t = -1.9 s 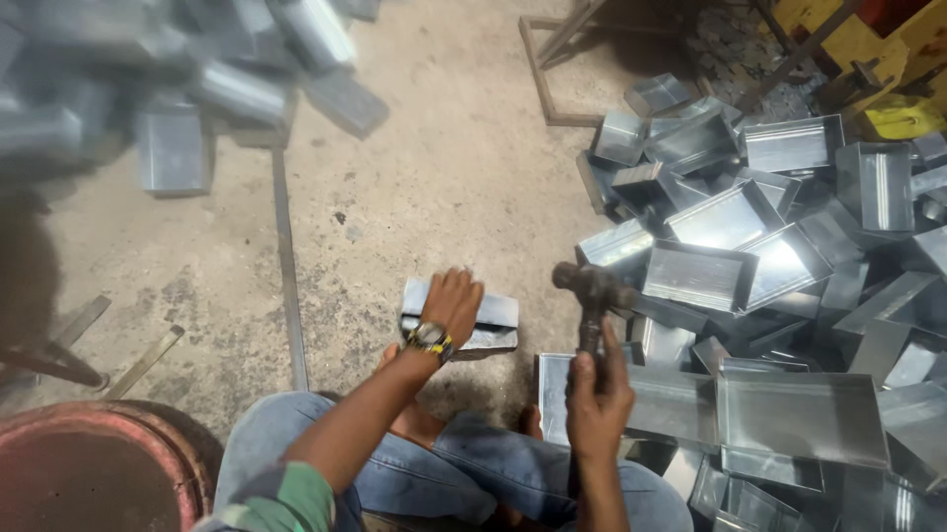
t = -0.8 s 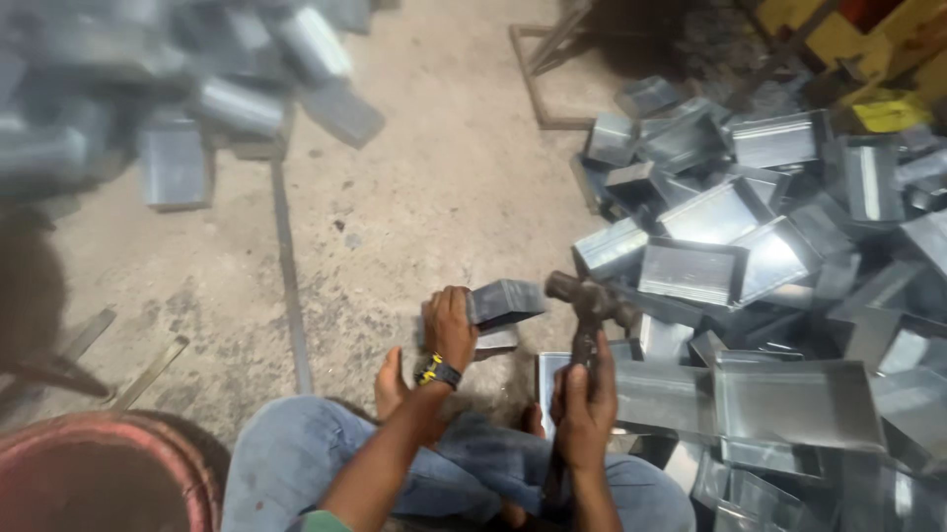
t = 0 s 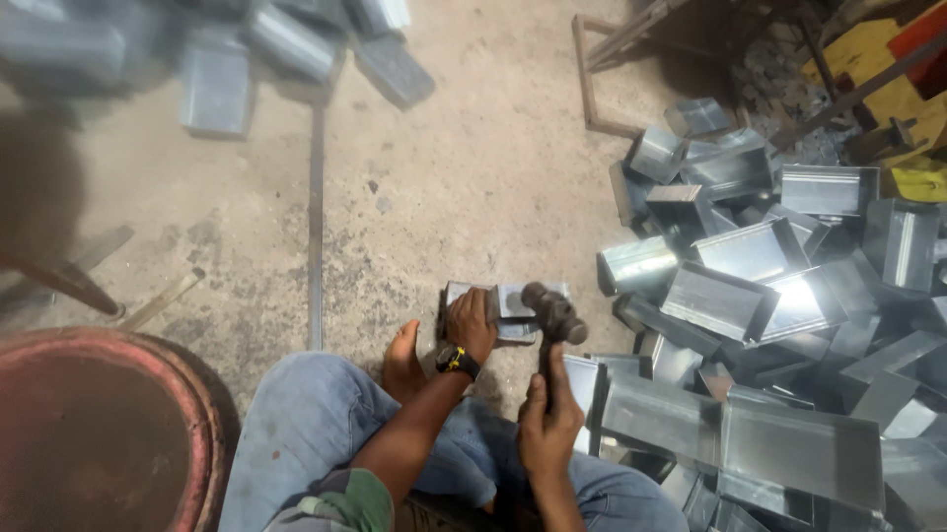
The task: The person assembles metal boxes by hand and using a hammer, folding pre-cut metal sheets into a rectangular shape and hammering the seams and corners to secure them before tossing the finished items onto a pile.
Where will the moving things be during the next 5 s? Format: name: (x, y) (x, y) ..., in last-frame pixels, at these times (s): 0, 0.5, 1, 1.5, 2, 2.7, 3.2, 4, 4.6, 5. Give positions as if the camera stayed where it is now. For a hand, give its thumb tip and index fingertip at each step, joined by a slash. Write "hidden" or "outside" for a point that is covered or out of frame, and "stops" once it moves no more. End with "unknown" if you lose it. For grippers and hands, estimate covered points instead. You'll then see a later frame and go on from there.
ball-peen hammer: (550, 355) (625, 375) (699, 411) (692, 410) (667, 404) (572, 364) (567, 373) (567, 376) (598, 354) (573, 361)
folded sheet-metal box: (516, 306) (485, 279) hidden hidden hidden hidden hidden hidden hidden hidden
folded sheet-metal box: (661, 418) (661, 418) (661, 418) (665, 412) (643, 390) (495, 315) (495, 317) (500, 307) (493, 331) (489, 330)
left hand: (486, 322)/(483, 297) (459, 272)/(474, 270) (535, 231)/(529, 215) (596, 431)/(601, 426) (593, 399)/(594, 394) (470, 302)/(448, 281) (465, 307)/(453, 288) (505, 318)/(500, 267) (493, 355)/(491, 290) (495, 305)/(486, 293)
right hand: (536, 379)/(556, 346) (611, 393)/(636, 364) (686, 413)/(722, 402) (679, 404)/(717, 398) (655, 398)/(690, 384) (569, 371)/(581, 360) (562, 380)/(572, 367) (560, 388)/(574, 371) (583, 375)/(603, 352) (568, 377)/(582, 362)

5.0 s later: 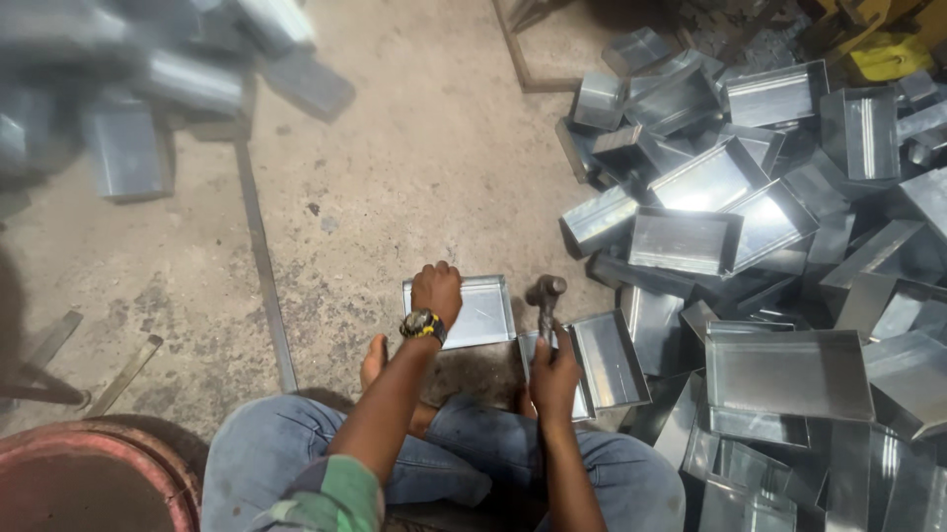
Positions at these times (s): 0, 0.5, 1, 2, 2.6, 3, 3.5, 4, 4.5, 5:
ball-peen hammer: (545, 325) (559, 343) (538, 342) (560, 325) (562, 325) (534, 322) (553, 317) (548, 313) (498, 316) (485, 325)
folded sheet-metal box: (459, 312) (463, 295) (457, 298) (468, 289) (472, 310) (469, 303) (466, 305) (456, 309) (469, 296) (466, 290)
left hand: (461, 285)/(450, 276) (476, 311)/(455, 254) (474, 317)/(457, 255) (453, 276)/(455, 270) (456, 308)/(452, 286) (456, 303)/(447, 284) (457, 298)/(450, 275) (444, 309)/(434, 271) (425, 307)/(413, 283) (431, 305)/(413, 281)
right hand: (541, 342)/(554, 323) (554, 366)/(571, 337) (538, 363)/(545, 343) (559, 342)/(569, 324) (559, 339)/(566, 309) (536, 335)/(537, 310) (552, 336)/(554, 310) (546, 339)/(549, 314) (502, 335)/(506, 315) (482, 340)/(488, 310)

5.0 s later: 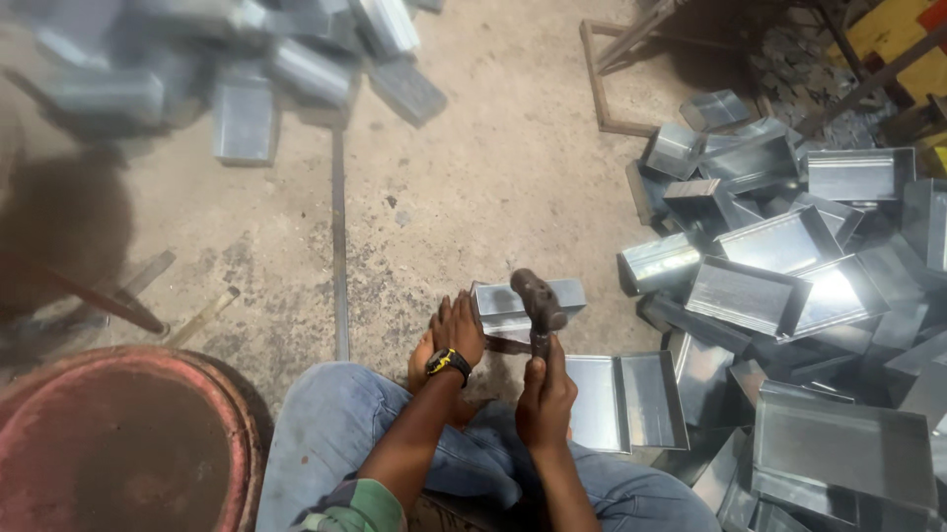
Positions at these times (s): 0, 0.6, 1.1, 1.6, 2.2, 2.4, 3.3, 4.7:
ball-peen hammer: (540, 340) (643, 344) (591, 325) (636, 362) (589, 336) (605, 353) (609, 360) (708, 393)
folded sheet-metal box: (525, 304) (503, 309) (508, 308) (523, 309) (495, 314) (492, 314) (504, 335) hidden
folded sheet-metal box: (592, 402) (592, 402) (592, 402) (592, 402) (592, 402) (592, 402) (592, 402) (630, 378)
left hand: (475, 316)/(461, 290) (496, 292)/(501, 285) (497, 287)/(501, 280) (485, 309)/(496, 290) (501, 302)/(505, 291) (499, 304)/(502, 296) (509, 309)/(487, 313) (586, 363)/(580, 361)
right hand: (536, 354)/(544, 327) (632, 378)/(659, 344) (586, 352)/(599, 314) (630, 378)/(649, 349) (585, 355)/(599, 322) (589, 371)/(615, 341) (599, 378)/(625, 351) (692, 394)/(731, 388)

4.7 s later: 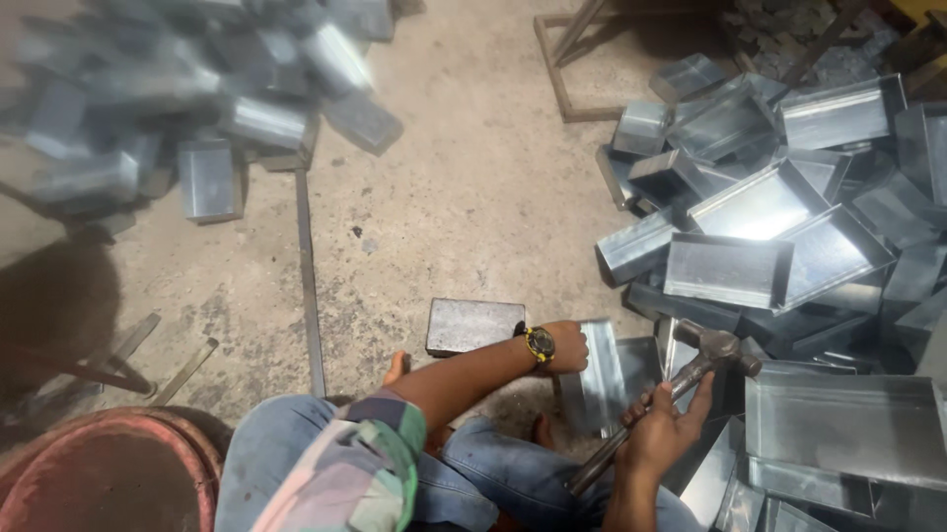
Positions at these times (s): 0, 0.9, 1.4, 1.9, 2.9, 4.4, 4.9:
ball-peen hammer: (681, 384) (566, 362) (549, 366) (539, 360) (615, 364) (468, 335) (482, 340)
folded sheet-metal box: (592, 377) (444, 310) (449, 304) (440, 334) (437, 323) (483, 315) (476, 311)
left hand: (569, 363)/(564, 362) (490, 306)/(469, 264) (483, 308)/(470, 264) (473, 336)/(461, 285) (481, 330)/(474, 304) (484, 330)/(469, 305) (480, 333)/(467, 307)
right hand: (660, 387)/(708, 376) (555, 373)/(580, 348) (539, 384)/(556, 351) (534, 377)/(550, 344) (584, 384)/(589, 370) (469, 355)/(474, 316) (480, 366)/(488, 328)

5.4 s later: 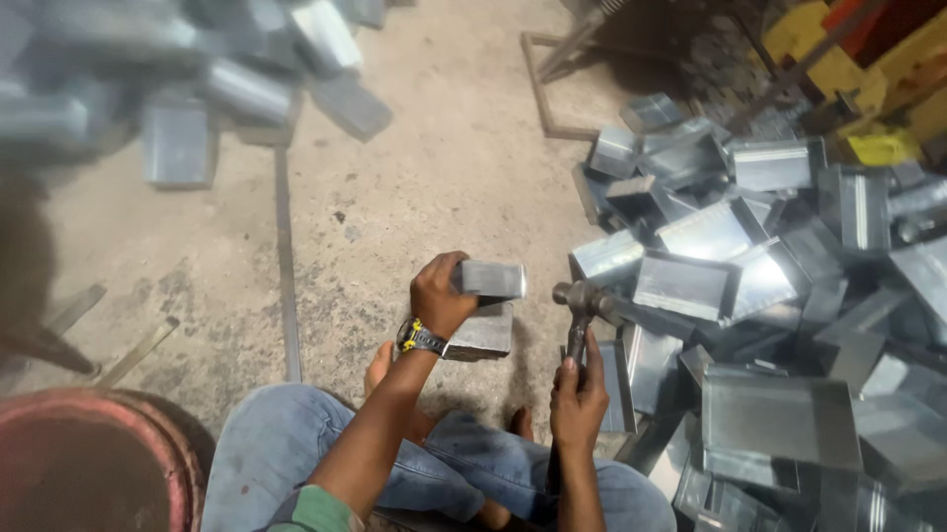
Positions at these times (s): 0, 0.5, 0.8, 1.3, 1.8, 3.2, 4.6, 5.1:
ball-peen hammer: (576, 340) (598, 334) (601, 329) (545, 320) (559, 374) (643, 356) (560, 357) (568, 318)
folded sheet-metal box: (485, 281) (468, 303) (466, 301) (466, 303) (474, 342) hidden hidden hidden
folded sheet-metal box: (611, 387) (611, 387) (611, 387) (611, 387) (611, 387) (581, 350) (489, 299) (477, 315)
left hand: (466, 277)/(464, 260) (497, 319)/(491, 282) (482, 306)/(481, 292) (481, 309)/(483, 293) (473, 322)/(449, 310) (560, 383)/(560, 379) (493, 288)/(480, 248) (476, 326)/(470, 274)
right hand: (566, 359)/(587, 330) (591, 363)/(611, 328) (578, 345)/(585, 323) (543, 340)/(558, 312) (555, 355)/(570, 341) (634, 362)/(624, 368) (554, 362)/(561, 348) (559, 343)/(566, 320)

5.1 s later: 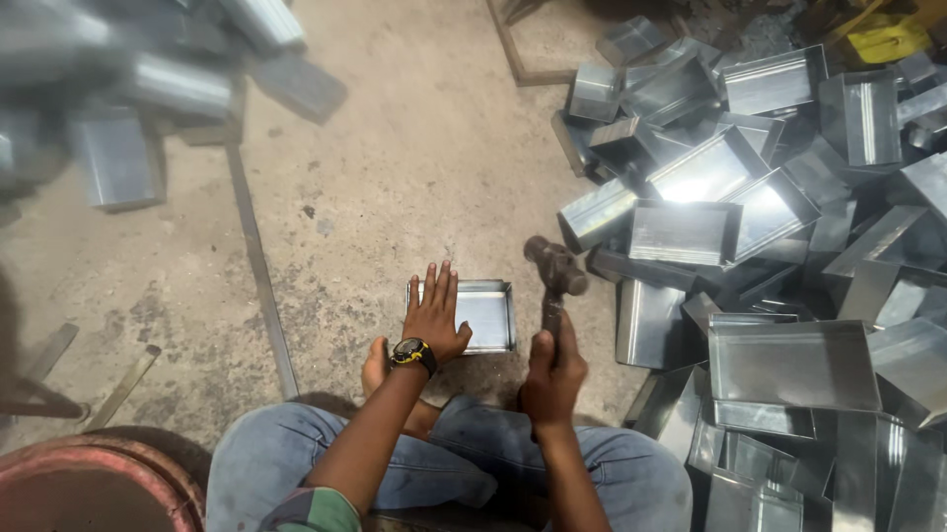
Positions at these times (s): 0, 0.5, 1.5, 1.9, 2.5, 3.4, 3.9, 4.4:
ball-peen hammer: (552, 310) (563, 341) (532, 353) (531, 324) (582, 325) (539, 317) stops
folded sheet-metal box: (460, 316) (489, 314) (454, 312) (455, 325) (455, 304) (461, 293) (461, 298) (461, 290)
left hand: (462, 326)/(448, 273) (462, 308)/(452, 284) (480, 323)/(456, 264) (477, 344)/(456, 280) (456, 306)/(460, 287) (465, 304)/(456, 279) stops
right hand: (545, 339)/(551, 312) (558, 352)/(564, 342) (534, 367)/(539, 355) (525, 347)/(538, 325) (577, 344)/(575, 324) (550, 333)/(540, 316) (548, 336)/(540, 315) (541, 341)/(532, 322)

